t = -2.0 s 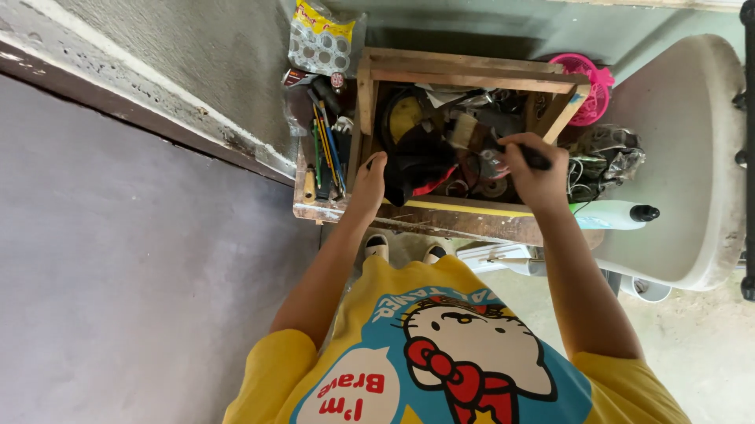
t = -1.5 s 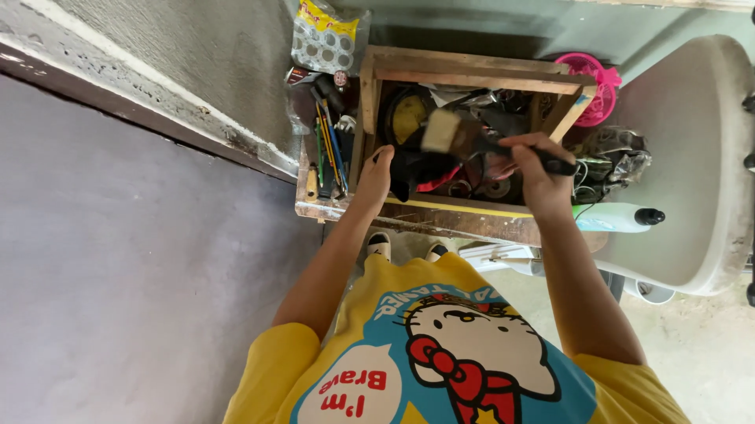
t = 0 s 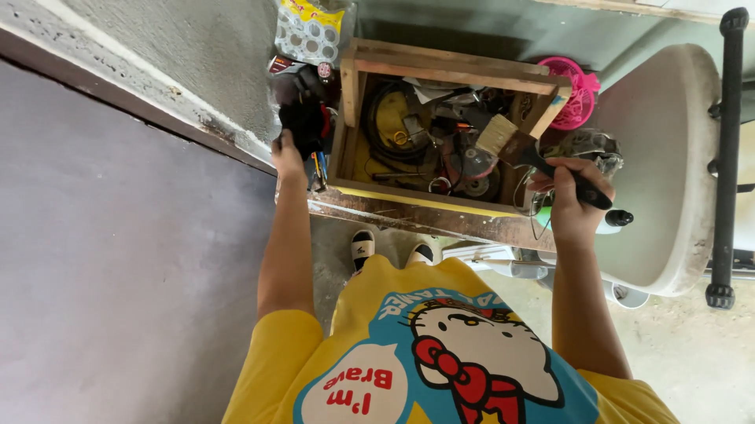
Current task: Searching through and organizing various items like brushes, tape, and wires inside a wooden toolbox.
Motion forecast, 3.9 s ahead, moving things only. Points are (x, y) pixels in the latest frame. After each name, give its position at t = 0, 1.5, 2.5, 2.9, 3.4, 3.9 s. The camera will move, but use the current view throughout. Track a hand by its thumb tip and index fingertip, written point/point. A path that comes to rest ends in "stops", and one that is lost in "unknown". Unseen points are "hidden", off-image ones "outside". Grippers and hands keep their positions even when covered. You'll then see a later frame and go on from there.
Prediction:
black-handled paintbrush: (533, 157) (618, 167) (583, 170) (502, 156) (480, 151) (470, 158)
red sanding disc in plastic packet: (471, 157) (471, 157) (461, 138) (427, 145) (399, 133) (386, 121)
left hand: (287, 128)/(288, 134) (414, 134)/(418, 117) (457, 132)/(450, 138) (415, 102)/(418, 133) (372, 92)/(393, 108) (357, 79)/(370, 93)
right hand: (558, 170)/(548, 167) (645, 187)/(633, 181) (611, 184)/(601, 179) (517, 159)/(511, 158) (488, 157)/(480, 151) (486, 164)/(476, 159)

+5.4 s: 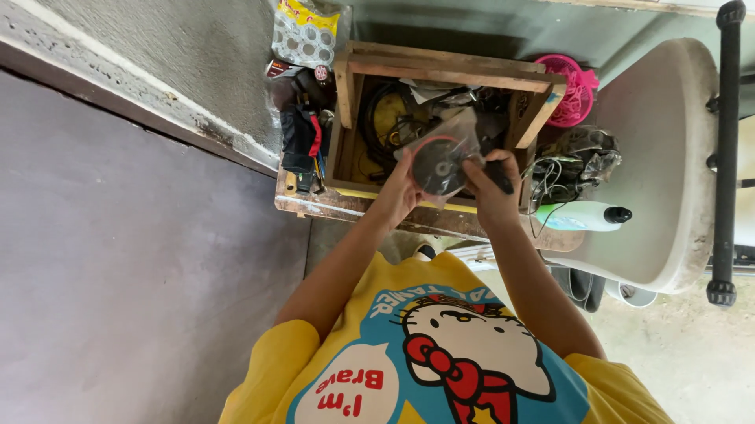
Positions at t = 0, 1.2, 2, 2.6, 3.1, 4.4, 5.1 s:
black-handled paintbrush: (486, 166) (521, 125) (456, 179) (458, 138) (472, 147) (525, 159) (519, 175)
red sanding disc in plastic packet: (441, 160) (420, 157) (408, 129) (364, 141) (280, 135) (276, 121) (276, 121)
coil of thick black cable: (389, 118) (389, 118) (389, 118) (389, 118) (389, 118) (398, 120) (405, 126)
left hand: (410, 151)/(434, 147) (397, 162)/(407, 158) (377, 129)/(392, 129) (345, 134)/(360, 135) (267, 116)/(270, 121) (379, 132)/(374, 135) (399, 122)/(377, 123)
right hand: (467, 161)/(487, 157) (546, 136)/(537, 130) (474, 181)/(465, 177) (478, 148)/(467, 147) (494, 154)/(486, 150) (546, 171)/(539, 167) (538, 186)/(531, 180)

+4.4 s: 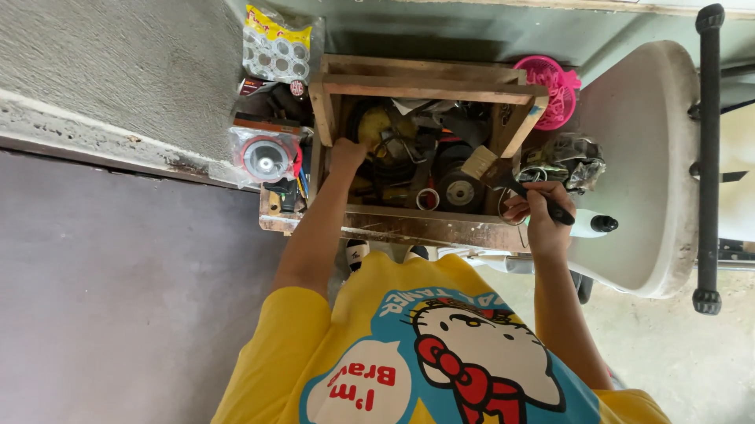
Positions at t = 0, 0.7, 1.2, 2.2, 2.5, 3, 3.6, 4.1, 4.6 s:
black-handled paintbrush: (510, 180) (505, 197) (491, 202) (456, 177) (487, 164) (438, 140) hidden hidden (553, 184)
coil of thick black cable: (380, 137) (390, 152) (383, 163) (337, 164) (320, 166) (309, 155) (322, 165) (343, 163) (352, 155)
short black VGA adapter cable: hidden hidden hidden hidden hidden hidden (441, 149) (475, 122) (532, 149)
left hand: (361, 150)/(357, 152) (380, 145)/(359, 143) (379, 177)/(374, 169) (311, 175)/(293, 162) (306, 187)/(284, 163) (300, 185)/(281, 162) (311, 189)/(310, 165) (340, 147)/(329, 128) (346, 148)/(319, 118)
right hand: (531, 192)/(525, 188) (524, 207)/(517, 201) (509, 210)/(503, 205) (464, 168)/(448, 175) (524, 149)/(488, 160) (443, 153)/(452, 159) (437, 173)/(441, 172) (478, 138)/(480, 133) (543, 129)/(534, 119)

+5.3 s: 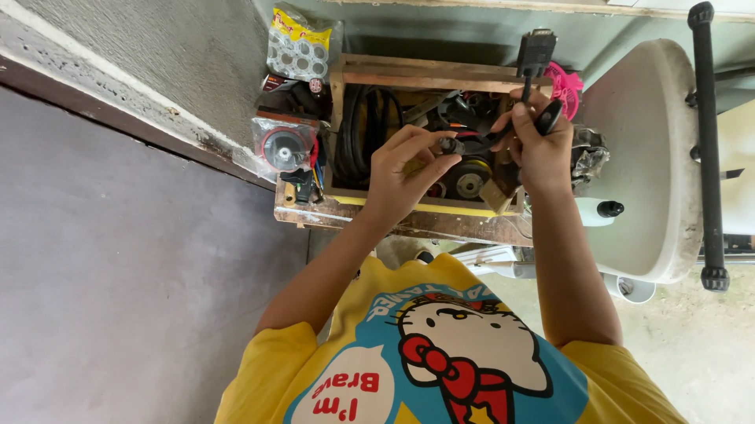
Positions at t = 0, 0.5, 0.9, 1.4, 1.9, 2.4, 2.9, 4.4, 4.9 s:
black-handled paintbrush: (517, 165) (490, 175) (518, 157) (471, 137) (488, 121) (497, 121) (461, 156) (469, 167) (471, 138)
short black VGA adapter cable: (514, 118) (499, 112) (396, 117) (396, 144) (400, 153) (411, 148) (416, 152) (430, 179) (439, 166)
left hand: (456, 156)/(455, 132) (468, 167)/(464, 137) (394, 110)/(406, 108) (392, 118)/(403, 149) (403, 123)/(405, 162) (412, 137)/(421, 131) (413, 132)/(421, 123) (390, 139)/(398, 133) (439, 178)/(439, 168)
right hand: (521, 107)/(514, 97) (496, 114)/(490, 107) (525, 108)/(503, 127) (508, 116)/(487, 134) (521, 109)/(504, 130) (525, 133)/(512, 141) (483, 169)/(477, 178) (492, 135)/(478, 147) (470, 149)/(472, 148)

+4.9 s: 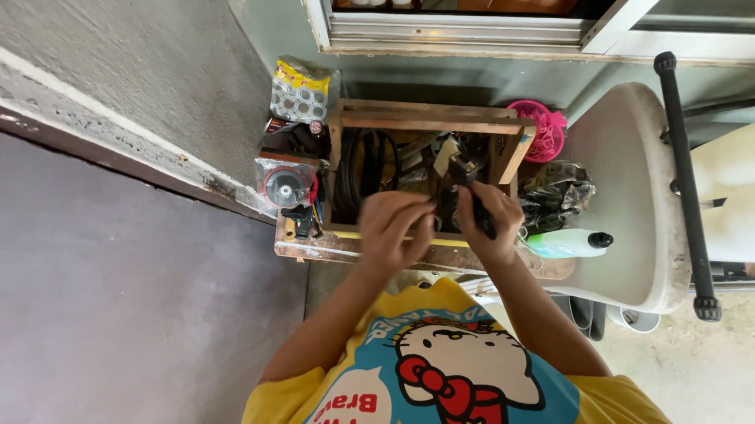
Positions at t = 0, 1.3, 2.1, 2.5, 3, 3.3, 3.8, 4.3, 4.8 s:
black-handled paintbrush: (461, 179) (465, 181) (460, 186) (456, 183) (475, 196) (518, 175) (461, 199) (459, 195) (554, 170)
short black VGA adapter cable: (432, 206) (392, 185) (401, 185) (407, 184) (418, 179) (435, 183) (406, 173) (403, 185) (419, 167)
left hand: (432, 218)/(431, 208) (385, 178)/(382, 207) (400, 171)/(396, 186) (407, 168)/(406, 181) (421, 173)/(425, 176) (435, 189)/(436, 178) (456, 222)/(460, 217) (394, 162)/(412, 160) (401, 176)/(420, 168)
right hand: (461, 189)/(463, 189) (490, 189)/(475, 199) (480, 191)/(471, 202) (479, 186)/(467, 200) (496, 185)/(489, 204) (570, 161)/(543, 184) (458, 188)/(467, 202) (449, 204)/(476, 218) (618, 213)/(561, 202)

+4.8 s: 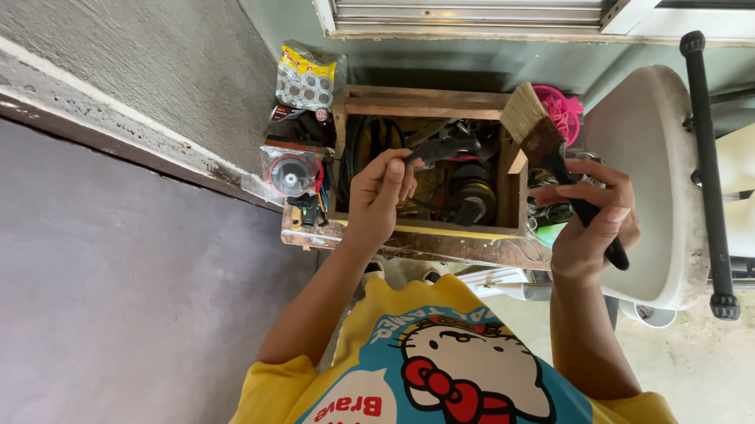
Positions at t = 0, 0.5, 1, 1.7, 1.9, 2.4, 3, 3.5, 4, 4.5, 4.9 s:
black-handled paintbrush: (556, 163) (547, 175) (523, 153) (475, 174) (485, 185) (443, 190) (486, 185) (465, 207) (446, 206) (479, 192) (467, 203)
short black VGA adapter cable: (415, 159) (414, 149) (416, 149) (420, 163) (406, 159) (400, 130) (369, 152) (383, 172) (400, 180) (401, 186) (405, 177)
left hand: (396, 168)/(416, 159) (398, 152)/(418, 146) (403, 151)/(410, 145) (421, 169)/(419, 162) (397, 156)/(400, 153) (390, 141)/(405, 139) (359, 140)/(375, 137) (367, 135)/(391, 135) (379, 140)/(400, 138) (402, 166)/(413, 166) (402, 159)/(414, 158)
right hand: (622, 209)/(563, 196) (623, 213)/(579, 217) (589, 184)/(553, 193) (524, 172)/(498, 198) (534, 181)/(505, 208) (483, 191)/(459, 212) (530, 179)/(505, 201) (484, 191)/(471, 214) (433, 211)/(441, 212) (519, 192)/(482, 205) (498, 200)/(472, 219)

